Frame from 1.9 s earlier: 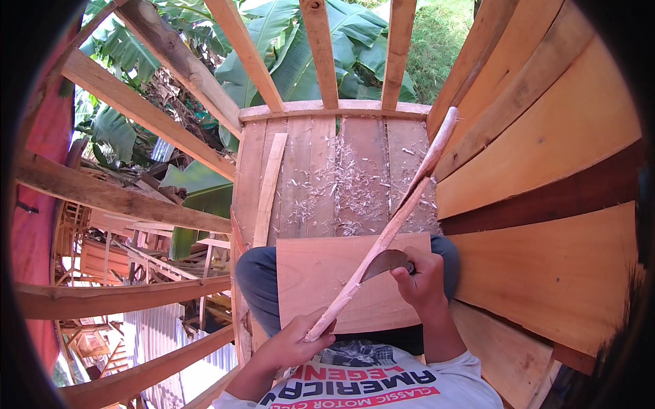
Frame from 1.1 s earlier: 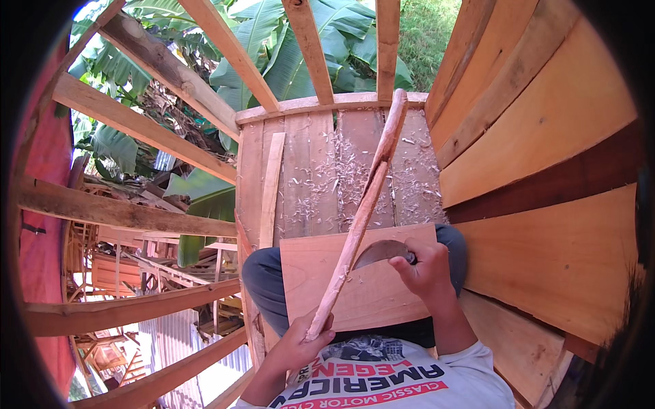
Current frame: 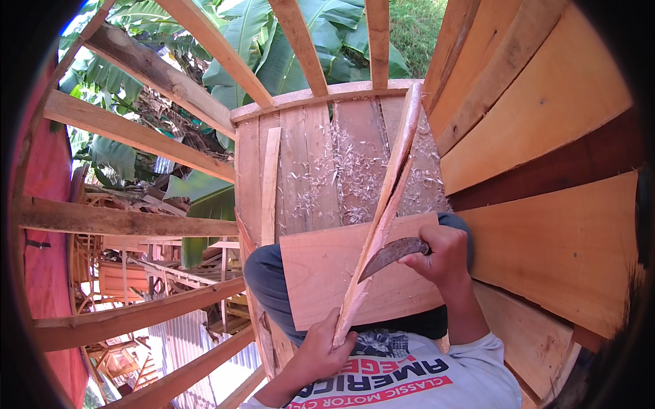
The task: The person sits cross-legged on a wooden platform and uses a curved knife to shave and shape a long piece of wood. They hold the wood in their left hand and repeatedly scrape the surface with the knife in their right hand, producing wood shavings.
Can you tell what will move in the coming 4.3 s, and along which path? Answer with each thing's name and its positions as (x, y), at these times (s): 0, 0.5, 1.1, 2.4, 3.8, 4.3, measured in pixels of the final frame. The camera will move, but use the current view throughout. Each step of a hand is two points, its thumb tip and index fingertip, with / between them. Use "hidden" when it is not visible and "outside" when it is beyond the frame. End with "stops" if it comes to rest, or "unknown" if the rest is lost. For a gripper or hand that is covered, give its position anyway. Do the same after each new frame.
long split piece of wood: (382, 220) (357, 212) (374, 205) (375, 212) (369, 222) (363, 231)
curved knife: (399, 248) (437, 210) (394, 248) (384, 243) (384, 252) (427, 169)
left hand: (354, 334)/(347, 321) (343, 327)/(330, 318) (343, 315)/(323, 301) (348, 318)/(337, 306) (351, 331)/(342, 324) (348, 332)/(340, 323)
right hand: (392, 261)/(429, 247) (435, 215)/(449, 228) (389, 261)/(420, 252) (382, 253)/(416, 246) (378, 262)/(422, 249) (428, 179)/(445, 192)

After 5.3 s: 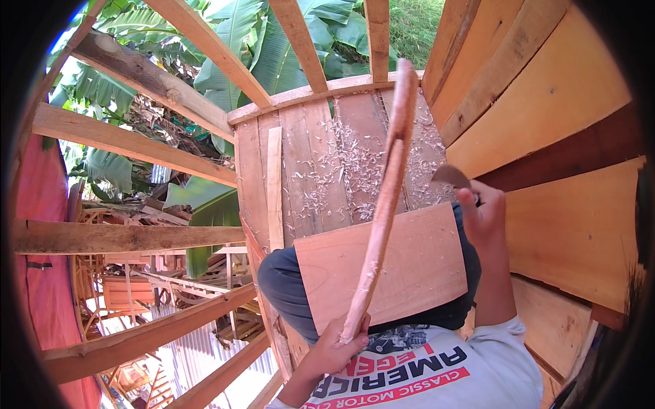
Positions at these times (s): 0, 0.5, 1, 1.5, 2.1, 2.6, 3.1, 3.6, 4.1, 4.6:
long split piece of wood: (385, 210) (375, 194) (388, 201) (417, 193) (410, 198) (401, 199) (374, 211) (369, 221) (366, 222) (368, 230)
curved knife: (455, 178) (392, 249) (451, 202) (477, 178) (462, 213) (445, 219) (407, 239) (420, 224) (398, 241) (403, 233)
left hand: (368, 341)/(364, 328) (373, 343)/(368, 328) (373, 321)/(357, 305) (367, 309)/(344, 289) (392, 294)/(360, 245) (387, 285)/(366, 263) (364, 298)/(337, 283) (372, 307)/(344, 288) (368, 303)/(343, 285) (375, 311)/(343, 293)
right hand: (454, 188)/(466, 202) (393, 258)/(423, 244) (451, 211)/(447, 226) (426, 207)/(427, 200) (400, 249)/(407, 234) (397, 248)/(406, 243) (417, 250)/(442, 246) (425, 231)/(453, 228) (401, 254)/(428, 249) (405, 243)/(437, 235)

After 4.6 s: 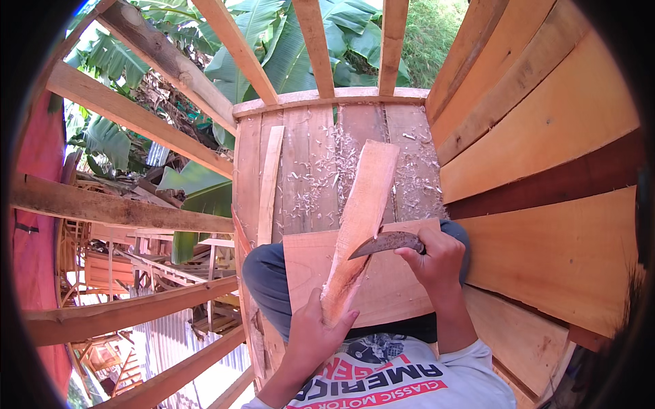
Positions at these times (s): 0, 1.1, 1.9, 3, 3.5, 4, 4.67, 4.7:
long split piece of wood: (357, 233) (334, 228) (319, 255) (349, 264) (336, 244) (355, 264) (361, 253) (361, 253)
curved knife: (391, 240) (357, 238) (429, 163) (425, 163) (368, 250) (453, 163) (403, 231) (405, 230)
left hand: (356, 311)/(326, 292) (333, 305)/(307, 287) (326, 319)/(305, 307) (336, 332)/(316, 315) (338, 322)/(315, 303) (346, 335)/(324, 317) (350, 328)/(336, 300) (352, 330)/(338, 302)
right hand: (392, 249)/(423, 246) (362, 250)/(390, 246) (433, 165)/(445, 184) (419, 181)/(432, 197) (368, 263)/(400, 255) (454, 173)/(464, 189) (402, 243)/(426, 242) (405, 240)/(430, 238)

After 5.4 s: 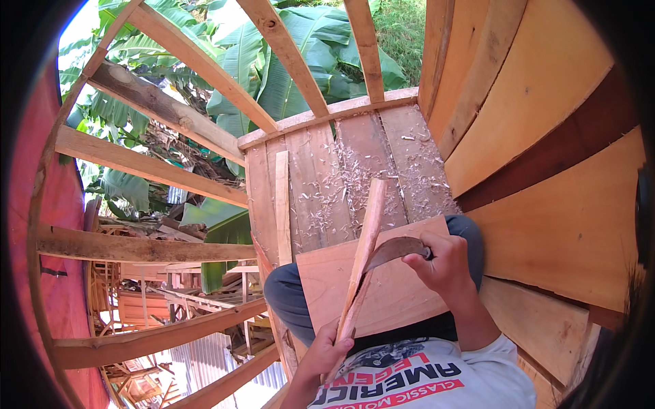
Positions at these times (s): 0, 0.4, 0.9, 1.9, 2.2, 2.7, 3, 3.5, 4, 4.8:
long split piece of wood: (360, 268) (378, 278) (366, 269) (314, 257) (337, 234) (374, 245) (372, 269) (344, 242) (397, 251) (387, 252)
curved knife: (400, 246) (409, 244) (390, 234) (399, 182) (421, 219) (420, 213) (423, 178) (436, 210) (448, 196) (434, 225)
left hand: (350, 340)/(353, 336) (361, 350)/(357, 349) (349, 344)/(353, 345) (322, 329)/(326, 318) (340, 314)/(322, 291) (364, 327)/(340, 309) (367, 348)/(345, 331) (338, 319)/(311, 314) (374, 320)/(351, 315) (372, 331)/(367, 325)
right hand: (398, 259)/(427, 254) (402, 257)/(442, 241) (383, 247)/(427, 231) (396, 196)/(419, 211) (414, 228)/(425, 251) (418, 224)/(452, 223) (421, 187)/(450, 202) (422, 225)/(422, 240) (417, 227)/(415, 237) (427, 234)/(418, 236)

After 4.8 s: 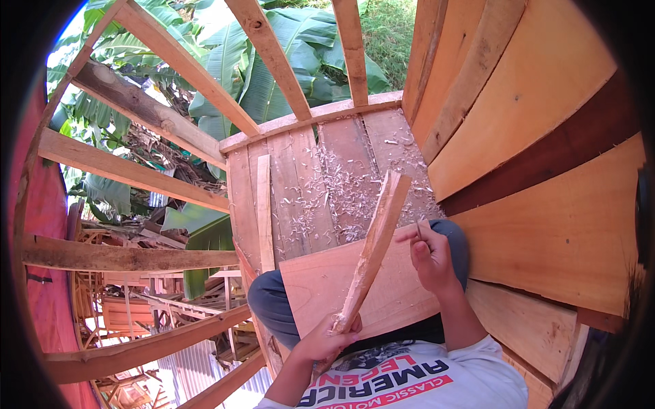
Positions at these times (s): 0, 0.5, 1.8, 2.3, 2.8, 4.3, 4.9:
long split piece of wood: (370, 258) (375, 264) (416, 324) (345, 281) (360, 286) (337, 283) (354, 287)
curved knife: (419, 231) (399, 253) (453, 164) (385, 264) (384, 251) (402, 246) (383, 259)
left hand: (359, 337)/(353, 331) (359, 345)/(358, 336) (368, 375)/(372, 364) (339, 362)/(340, 353) (347, 368)/(350, 357) (336, 358)/(333, 345) (343, 361)/(341, 347)
right hand: (411, 241)/(402, 242) (397, 263)/(418, 256) (451, 178)/(459, 205) (384, 276)/(412, 270) (382, 262)/(420, 246) (403, 257)/(423, 254) (382, 271)/(419, 254)

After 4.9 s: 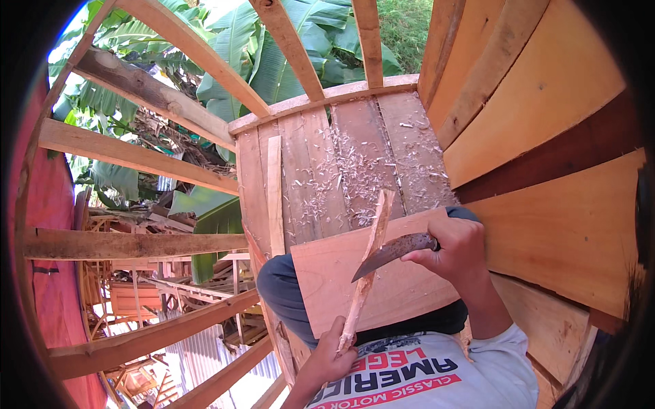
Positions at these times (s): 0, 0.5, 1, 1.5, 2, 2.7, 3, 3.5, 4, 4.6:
long split piece of wood: (366, 274) (363, 277) (369, 286) (372, 287) (334, 263) (337, 266) (360, 268) (367, 272) (353, 265) (364, 255)
curved knife: (400, 246) (399, 231) (486, 139) (402, 213) (409, 234) (430, 209) (395, 231) (404, 223) (384, 214) (416, 214)
left hand: (353, 351)/(352, 337) (351, 352)/(351, 339) (349, 359)/(350, 347) (357, 356)/(360, 343) (339, 346)/(338, 335) (342, 349)/(341, 337) (350, 346)/(349, 333) (354, 350)/(352, 336) (347, 347)/(346, 332) (338, 338)/(338, 324)
right hand: (399, 259)/(437, 242) (397, 243)/(442, 228) (463, 168)/(477, 189) (406, 220)/(426, 225) (412, 243)/(426, 248) (431, 220)/(444, 229) (399, 243)/(428, 234) (402, 234)/(446, 224) (392, 229)/(425, 225) (426, 245)/(431, 230)

